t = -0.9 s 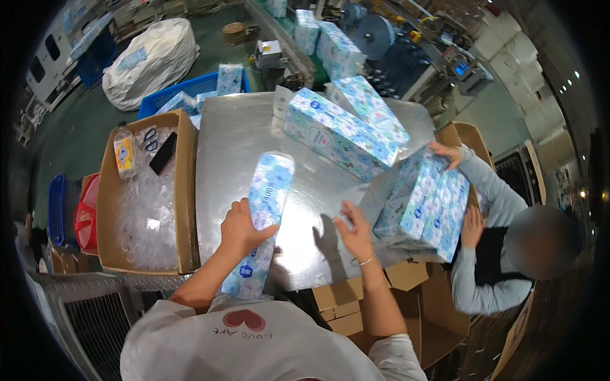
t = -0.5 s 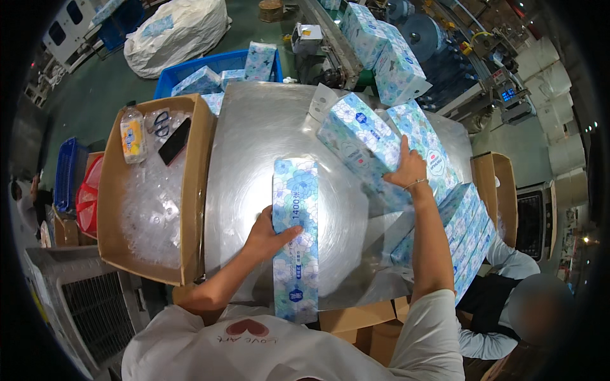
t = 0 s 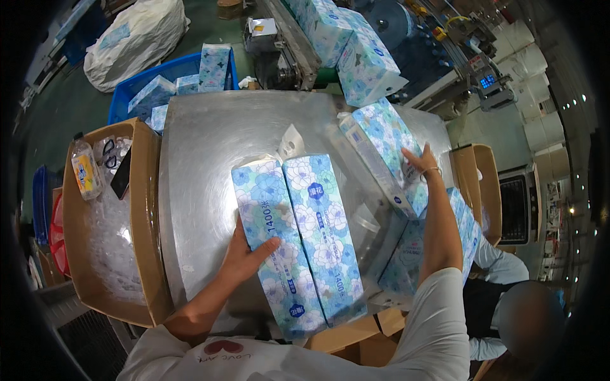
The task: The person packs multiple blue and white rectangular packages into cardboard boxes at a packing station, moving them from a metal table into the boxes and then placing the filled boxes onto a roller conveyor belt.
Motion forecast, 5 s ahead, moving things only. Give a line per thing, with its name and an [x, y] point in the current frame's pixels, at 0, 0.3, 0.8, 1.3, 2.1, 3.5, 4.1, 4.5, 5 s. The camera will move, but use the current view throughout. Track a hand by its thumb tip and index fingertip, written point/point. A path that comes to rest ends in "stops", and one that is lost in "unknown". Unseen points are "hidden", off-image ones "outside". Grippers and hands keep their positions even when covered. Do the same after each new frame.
blue floral tissue pack: [275, 248] [280, 243] [282, 245] [279, 240] [288, 248] [292, 359] [309, 372] stops
blue floral tissue pack: [326, 238] [326, 238] [326, 238] [326, 238] [345, 257] [318, 360] [329, 360] stops
blue floral tissue pack: [386, 154] [354, 182] [425, 187] [182, 79] hidden hidden hidden hidden hidden
blue floral tissue pack: [367, 62] [367, 62] [367, 62] [362, 146] [381, 250] [331, 354] [344, 341] stops
left hand: [277, 241]/[261, 213] [277, 232]/[260, 206] [281, 234]/[264, 207] [281, 233]/[266, 204] [270, 249]/[272, 227] [309, 340]/[327, 341] [123, 199]/[119, 195] [153, 252]/[156, 251] [113, 221]/[119, 229]
right hand: [399, 153]/[424, 144] [370, 195]/[371, 189] [447, 256]/[481, 203] [366, 163]/[395, 132] [400, 277]/[390, 245] [308, 370]/[322, 361] [352, 368]/[360, 358] [342, 369]/[351, 359] [350, 376]/[358, 365]

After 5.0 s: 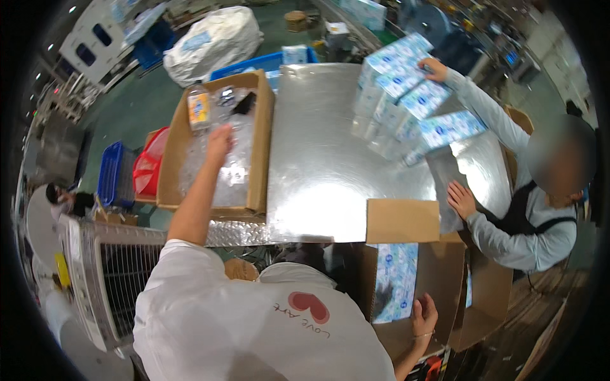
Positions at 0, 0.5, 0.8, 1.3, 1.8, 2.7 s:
small clear plastic packet: [227, 127] [406, 239] [344, 176] hidden hidden hidden
blue floral tissue pack: hidden [398, 73] [398, 73] [398, 73] [400, 73] [344, 110]
left hand: [230, 128]/[233, 135] [400, 245]/[403, 251] [339, 187]/[347, 201] [287, 118]/[288, 116] [382, 94]/[381, 74] [345, 126]/[336, 120]
right hand: [417, 302]/[424, 294] [424, 302]/[433, 293] [422, 307]/[431, 300] [405, 210]/[412, 200] [434, 115]/[439, 105] [388, 71]/[404, 58]

